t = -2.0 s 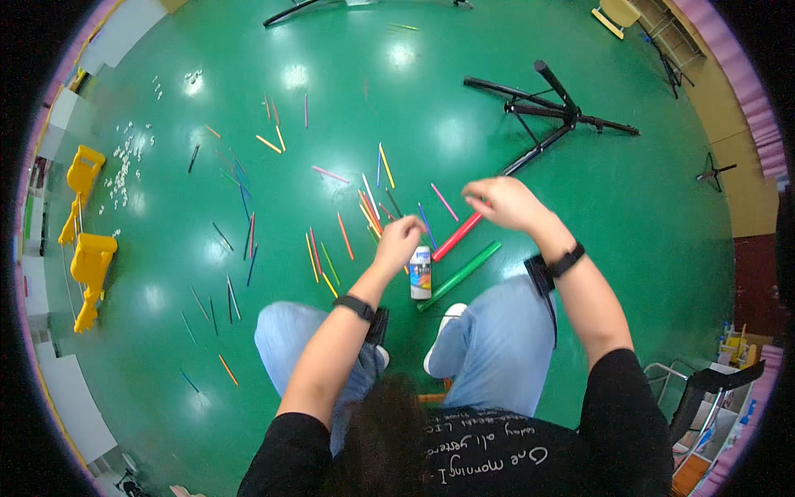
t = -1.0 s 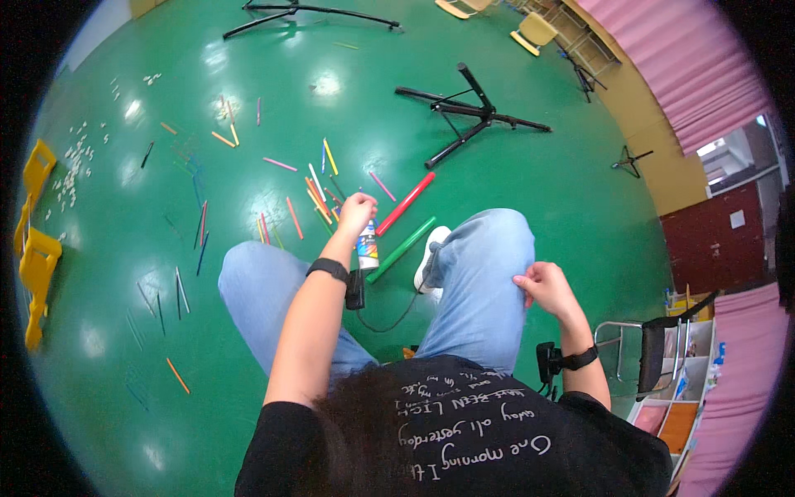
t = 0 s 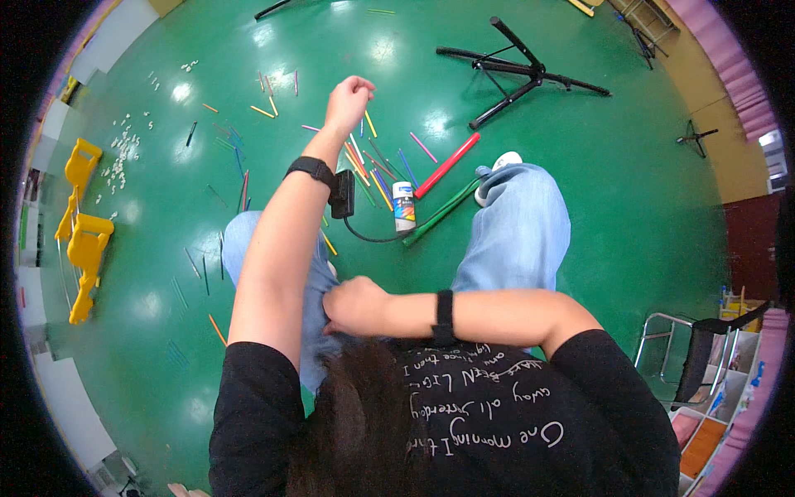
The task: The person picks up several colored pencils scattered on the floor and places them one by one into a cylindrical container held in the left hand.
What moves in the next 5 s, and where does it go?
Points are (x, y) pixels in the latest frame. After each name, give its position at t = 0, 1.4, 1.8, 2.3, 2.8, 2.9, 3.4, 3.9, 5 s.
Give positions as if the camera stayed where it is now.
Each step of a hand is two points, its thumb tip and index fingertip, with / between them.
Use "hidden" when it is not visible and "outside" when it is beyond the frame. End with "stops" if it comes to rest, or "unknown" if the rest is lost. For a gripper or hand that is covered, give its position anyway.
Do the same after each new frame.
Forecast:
cylindrical pencil container: (404, 206) (408, 207) (409, 210) (373, 197) (386, 171) (384, 164) (383, 157) (382, 161) (314, 80)
yellow pencil: (328, 242) (335, 248) (332, 249) (334, 231) (353, 133) (360, 129) (372, 146) (375, 139) (285, 71)
left hand: (361, 94)/(370, 92) (323, 223)/(325, 223) (333, 246)/(322, 246) (331, 226)/(325, 229) (350, 130)/(349, 128) (360, 130)/(358, 126) (369, 140)/(365, 125) (390, 160)/(374, 131) (316, 72)/(294, 64)
right hand: (331, 333)/(344, 313) (409, 215)/(423, 200) (405, 219)/(430, 198) (371, 213)/(383, 184) (391, 190)/(395, 164) (388, 184)/(391, 155) (387, 182)/(391, 146) (381, 184)/(387, 147) (579, 145)/(590, 141)

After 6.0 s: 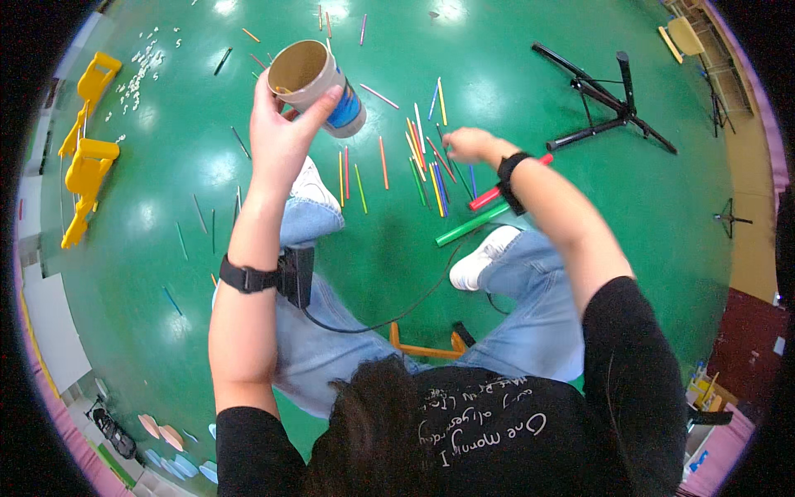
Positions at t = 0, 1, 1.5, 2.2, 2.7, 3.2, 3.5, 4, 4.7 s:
cylindrical pencil container: (319, 89) (362, 91) (415, 111) (487, 157) (480, 146) (471, 141) (466, 138) (382, 133) (363, 122)
yellow pencil: (283, 89) (356, 71) (418, 81) hidden hidden hidden hidden hidden hidden
bunch of blue, yellow and black pencils: (440, 188) (438, 188) (481, 70) (536, 102) (511, 113) (492, 124) (467, 115) (394, 93) (378, 128)
left hand: (347, 87)/(314, 60) (382, 101)/(349, 69) (435, 122)/(410, 76) (497, 185)/(477, 140) (495, 173)/(470, 122) unknown
right hand: (461, 155)/(457, 146) (444, 198)/(447, 197) (468, 74)/(471, 72) (527, 83)/(517, 124) (501, 102)/(481, 92) (484, 112)/(469, 100) (466, 114)/(465, 92) (491, 110)/(483, 109) (466, 183)/(485, 173)

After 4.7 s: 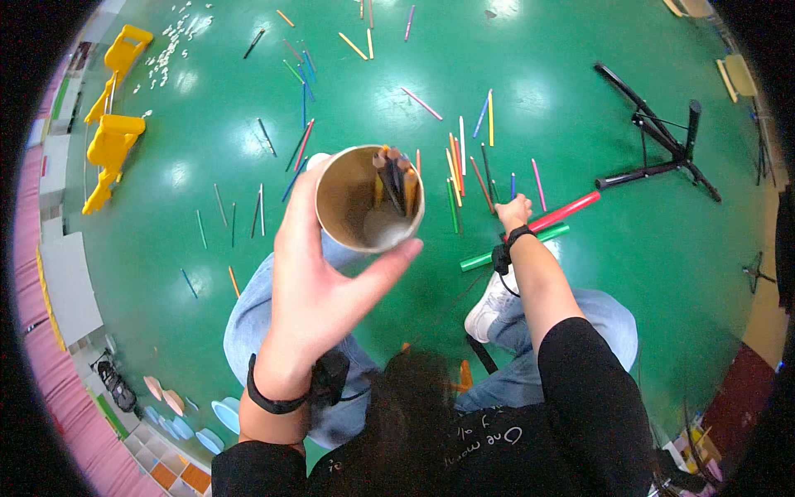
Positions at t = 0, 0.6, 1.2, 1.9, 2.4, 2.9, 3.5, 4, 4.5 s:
cylindrical pencil container: (369, 199) (406, 191) (419, 191) (493, 186) (492, 264) (503, 236) (485, 224) (410, 213) (398, 171)
bunch of blue, yellow and black pencils: (396, 180) (431, 173) (445, 172) (513, 166) hidden hidden hidden hidden hidden
bunch of blue, dark green and red pencils: (499, 190) (497, 174) (480, 176) (648, 109) (618, 201) (574, 188) (522, 176) (420, 187) (394, 162)
left hand: (400, 243)/(346, 160) (436, 239)/(386, 151) (446, 237)/(403, 152) (514, 218)/(478, 158) (529, 279)/(498, 220) (537, 253)/(504, 193) (517, 235)/(478, 176) (428, 240)/(393, 174) (417, 202)/(385, 142)
right hand: (498, 207)/(520, 197) (495, 186)/(504, 183) (483, 192)/(488, 195) (632, 56)/(618, 91) (603, 160)/(576, 184) (579, 149)/(548, 164) (649, 128)/(633, 127) (565, 172)/(560, 174) (535, 196)/(541, 192)

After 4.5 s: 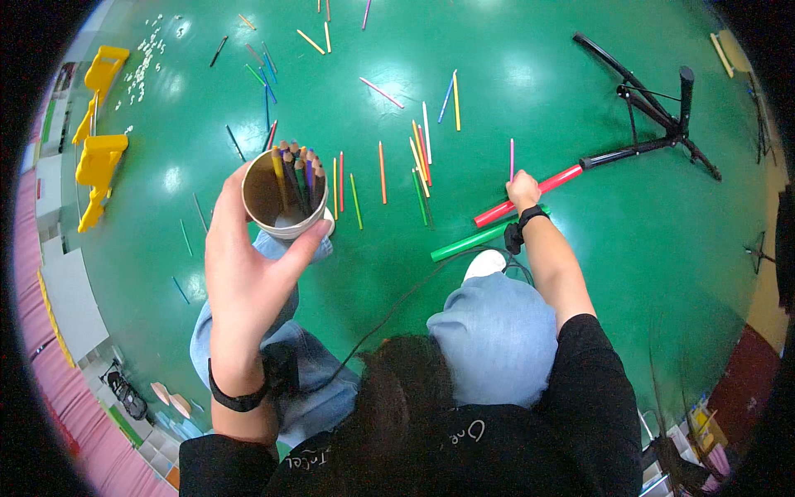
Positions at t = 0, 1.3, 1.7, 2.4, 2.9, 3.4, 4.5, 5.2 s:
cylindrical pencil container: (287, 195) (218, 235) (214, 235) (289, 259) (362, 294) (340, 269) (204, 206) (156, 229)
bunch of blue, dark green and red pencils: (303, 178) (229, 216) (226, 213) hidden hidden hidden hidden hidden
bunch of pink, white and orange pencils: (421, 154) (417, 148) (421, 142) (454, 101) outside (263, 367) (135, 273) (107, 247)
left hand: (312, 223)/(269, 168) (245, 255)/(198, 211) (238, 256)/(194, 208) (310, 289)/(255, 224) (393, 323)/(344, 246) (374, 308)/(314, 238) (226, 219)/(188, 194) (187, 243)/(144, 200)
right hand: (509, 183)/(516, 178) (420, 154)/(430, 141) (432, 158)/(438, 151) (469, 60)/(463, 71) (179, 270)/(230, 220) (327, 197)/(328, 161) (363, 33)/(374, 19) (422, 189)/(438, 176)

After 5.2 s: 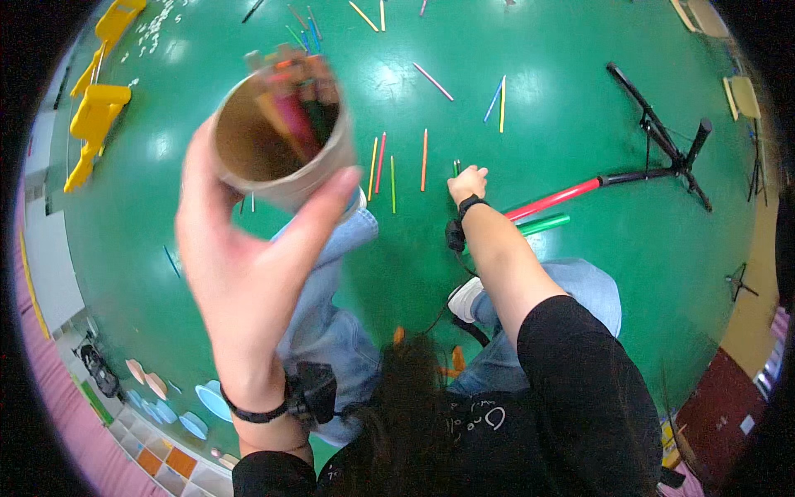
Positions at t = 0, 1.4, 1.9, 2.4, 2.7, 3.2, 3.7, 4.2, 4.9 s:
cylindrical pencil container: (283, 139) hidden (259, 144) (257, 141) (268, 129) (344, 142) (444, 206) (481, 292) (491, 259)
bunch of pink, white and orange pencils: (286, 106) hidden (253, 112) (251, 109) (265, 98) (349, 107) (457, 179) hidden hidden
bunch of green, orange and red pencils: (457, 175) (404, 160) (399, 159) (385, 154) (389, 158) (418, 150) (698, 164) (627, 359) (581, 274)
right hand: (456, 181)/(471, 171) (400, 168)/(408, 165) (397, 163)/(408, 160) (379, 162)/(391, 160) (385, 166)/(395, 166) (410, 131)/(408, 133) (709, 48)/(683, 32) (683, 218)/(637, 214) (556, 203)/(547, 178)

